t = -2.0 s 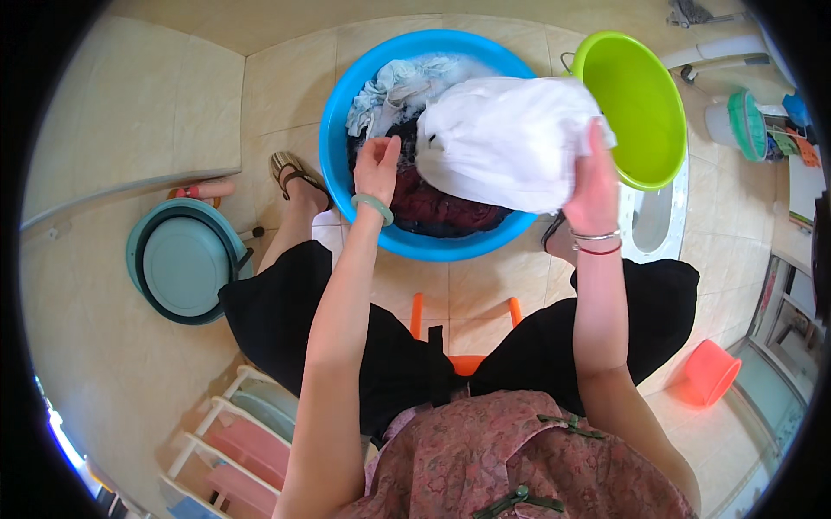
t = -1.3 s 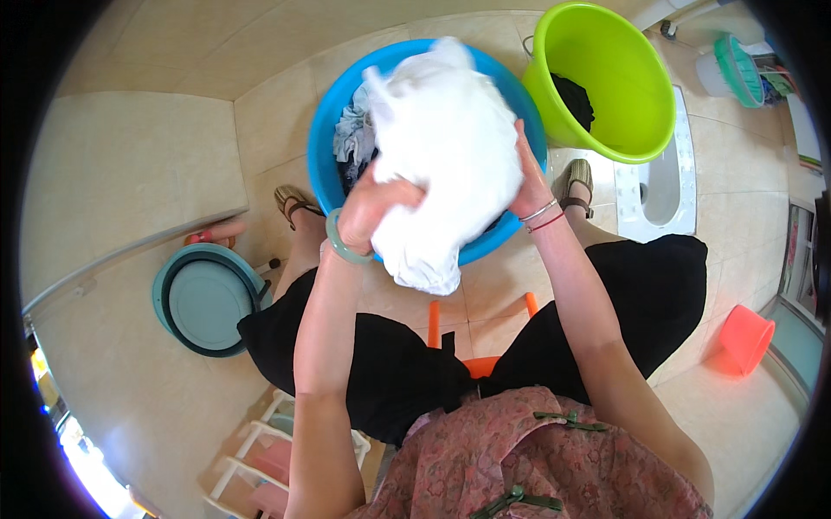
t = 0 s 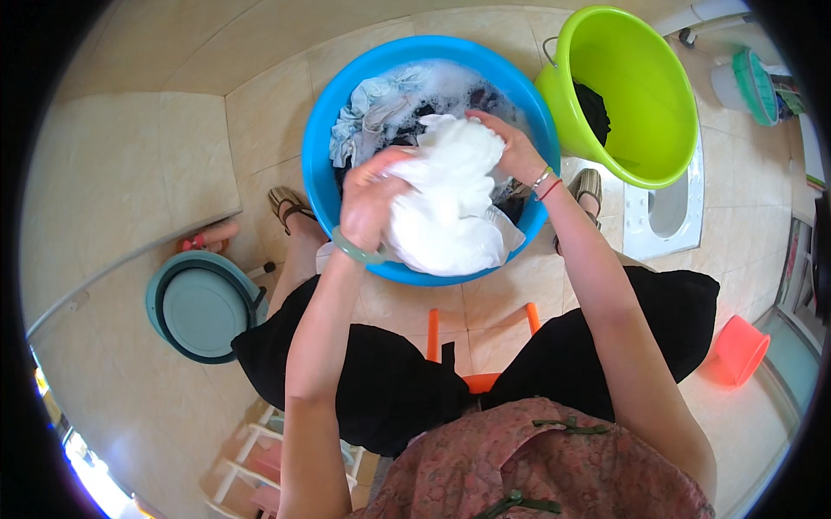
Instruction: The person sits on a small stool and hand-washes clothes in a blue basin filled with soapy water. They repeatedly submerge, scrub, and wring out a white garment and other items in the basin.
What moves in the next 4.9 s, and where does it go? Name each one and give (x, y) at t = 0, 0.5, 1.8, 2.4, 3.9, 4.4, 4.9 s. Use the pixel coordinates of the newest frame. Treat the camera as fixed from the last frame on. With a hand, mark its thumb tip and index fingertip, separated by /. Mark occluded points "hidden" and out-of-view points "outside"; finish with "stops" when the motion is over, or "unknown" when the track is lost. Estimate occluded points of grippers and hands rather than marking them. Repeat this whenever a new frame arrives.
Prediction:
white garment: (448, 195) (450, 160) (412, 153) (454, 170) (466, 173) (477, 172) (476, 176)
left hand: (407, 189)/(418, 162) (451, 147)/(441, 106) (381, 122)/(414, 115) (468, 185)/(472, 181) (441, 179)/(457, 168) (443, 174)/(461, 171) (448, 182)/(463, 177)
right hand: (471, 152)/(470, 124) (461, 127)/(472, 97) (442, 152)/(426, 139) (458, 179)/(466, 172) (451, 204)/(457, 201) (460, 163)/(466, 162) (458, 155)/(468, 163)

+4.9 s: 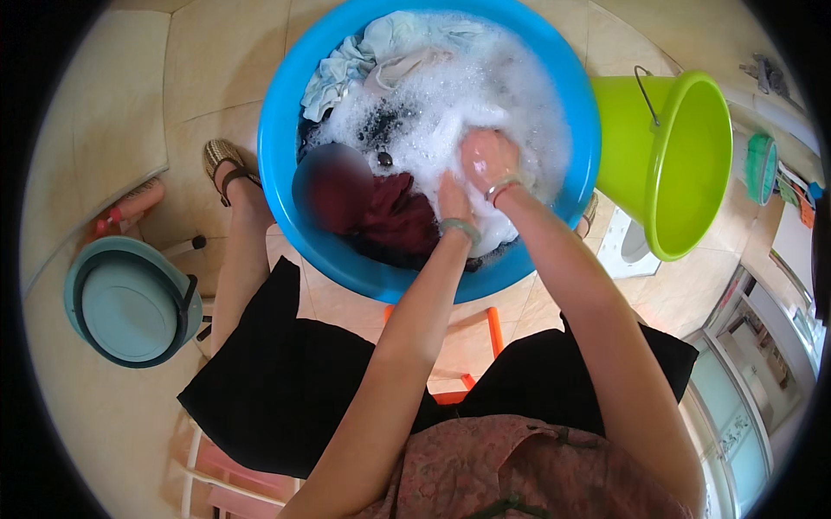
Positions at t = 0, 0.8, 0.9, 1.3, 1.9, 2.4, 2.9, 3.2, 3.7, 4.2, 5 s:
white garment: (478, 171) (474, 166) (473, 163) (475, 174) (525, 158) (473, 184) (467, 170) (505, 178) (514, 206) (475, 190) (485, 197)
left hand: (441, 168)/(458, 165) (451, 162)/(468, 165) (474, 169)/(466, 176) (466, 170)/(468, 169) (454, 170)/(429, 143) (467, 147)/(465, 119) (467, 123)/(447, 111) (426, 113)/(456, 106) (446, 135)/(479, 131) (464, 162)/(467, 148) (432, 170)/(438, 155)
right hand: (467, 142)/(474, 154) (471, 135)/(472, 132) (472, 140)/(474, 139) (470, 149)/(478, 153) (632, 107)/(616, 106) (482, 124)/(489, 105) (491, 105)/(485, 93) (505, 193)/(503, 181) (415, 327)/(444, 321) (506, 169)/(507, 166) (428, 250)/(440, 247)

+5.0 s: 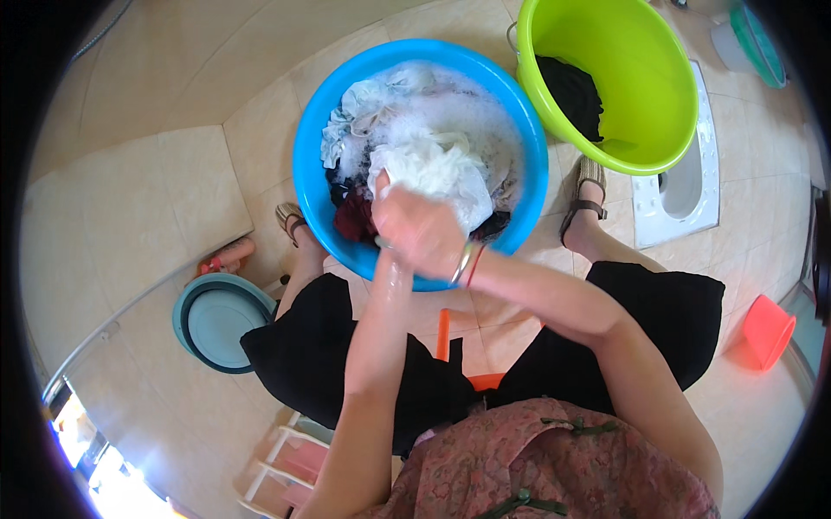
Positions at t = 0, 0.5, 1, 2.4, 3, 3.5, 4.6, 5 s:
white garment: (432, 179) (419, 189) (378, 179) (436, 173) (427, 172) (422, 176) (432, 189) (418, 164)
left hand: (391, 174)/(402, 164) (372, 166)/(384, 152) (272, 177)/(313, 144) (401, 153)/(415, 152) (423, 181)/(434, 184) (420, 181)/(431, 186) (421, 184)/(442, 174) (345, 162)/(384, 133)
right hand: (387, 222)/(393, 218) (445, 130)/(445, 139) (445, 107)/(425, 116) (392, 215)/(395, 209) (438, 151)/(445, 159) (431, 154)/(438, 155) (447, 137)/(453, 141) (518, 132)/(475, 137)

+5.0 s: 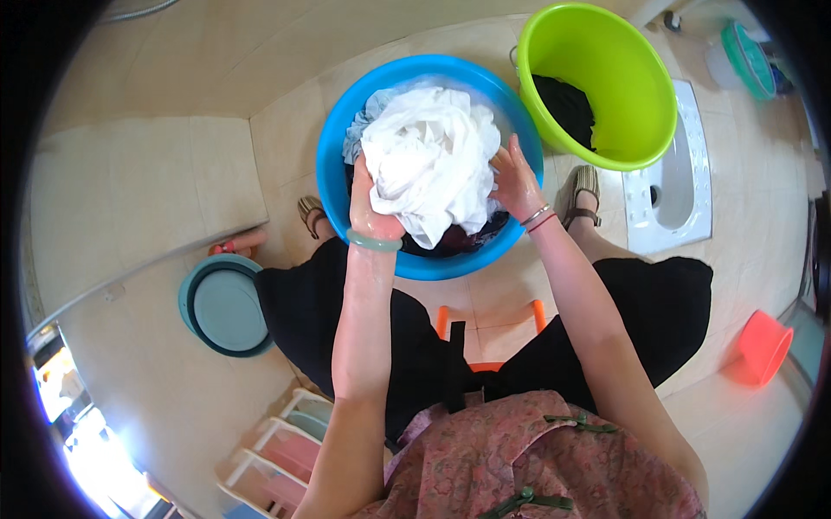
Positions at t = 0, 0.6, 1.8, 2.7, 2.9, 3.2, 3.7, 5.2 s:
white garment: (428, 158) (420, 161) (399, 150) (427, 182) (423, 177) (440, 178) (437, 172) (435, 186)
left hand: (370, 148)/(403, 128) (428, 189)/(386, 161) (293, 159)/(307, 138) (392, 155)/(413, 150) (383, 155)/(407, 144) (399, 155)/(420, 145) (394, 153)/(415, 141) (396, 160)/(418, 143)
right hand: (513, 137)/(478, 142) (450, 139)/(458, 146) (475, 117)/(467, 95) (402, 167)/(410, 161) (364, 227)/(367, 213) (413, 154)/(424, 158) (420, 147)/(428, 146) (416, 138)/(427, 143)

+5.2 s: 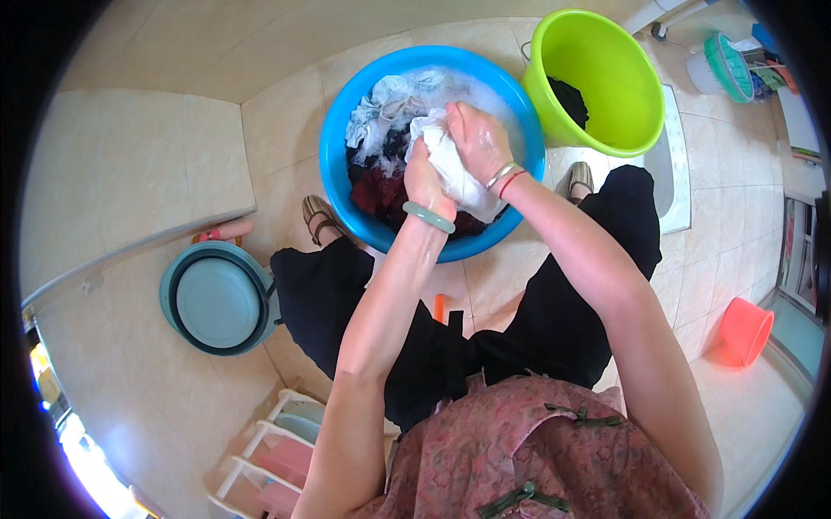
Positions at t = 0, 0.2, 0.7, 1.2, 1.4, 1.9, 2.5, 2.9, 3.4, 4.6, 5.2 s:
white garment: (454, 162) (451, 150) (447, 148) (449, 143) (441, 147) (463, 163) (468, 173) (468, 171) (464, 174) (464, 163) (419, 137)
left hand: (416, 136)/(437, 122) (398, 131)/(430, 120) (393, 132)/(426, 115) (412, 110)/(423, 105) (383, 98)/(407, 102) (397, 113)/(421, 122) (428, 127)/(445, 128) (416, 126)/(433, 126) (415, 127)/(431, 126) (421, 114)/(436, 123) (374, 94)/(363, 94)
right hand: (442, 113)/(448, 121) (400, 175)/(410, 172) (397, 175)/(407, 170) (470, 68)/(451, 78) (452, 83)/(430, 74) (415, 123)/(425, 127) (442, 107)/(447, 119) (427, 131)/(437, 135) (420, 128)/(426, 131) (464, 74)/(473, 94) (441, 161)/(450, 118)

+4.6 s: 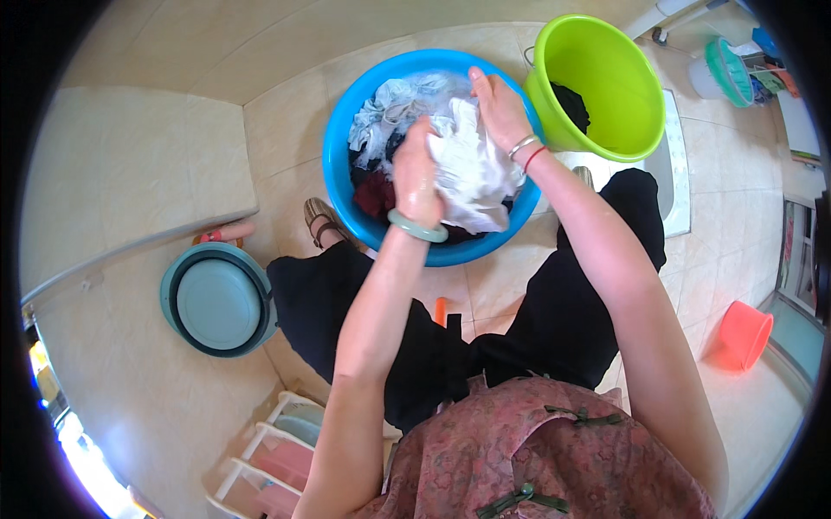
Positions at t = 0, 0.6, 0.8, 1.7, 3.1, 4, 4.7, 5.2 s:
white garment: (467, 166) (423, 140) (404, 142) (439, 149) (438, 157) (422, 142) (439, 140) (446, 163)
left hand: (426, 117)/(441, 126) (380, 96)/(369, 96) (314, 104)/(324, 95) (397, 114)/(419, 110) (354, 117)/(374, 106) (407, 117)/(402, 107) (391, 111)/(416, 110) (417, 113)/(437, 124)
right hand: (469, 77)/(477, 97) (445, 163)/(454, 121) (451, 133)/(457, 97) (393, 166)/(405, 161) (457, 106)/(457, 93) (471, 166)/(466, 114) (452, 140)/(427, 109) (448, 91)/(446, 93)

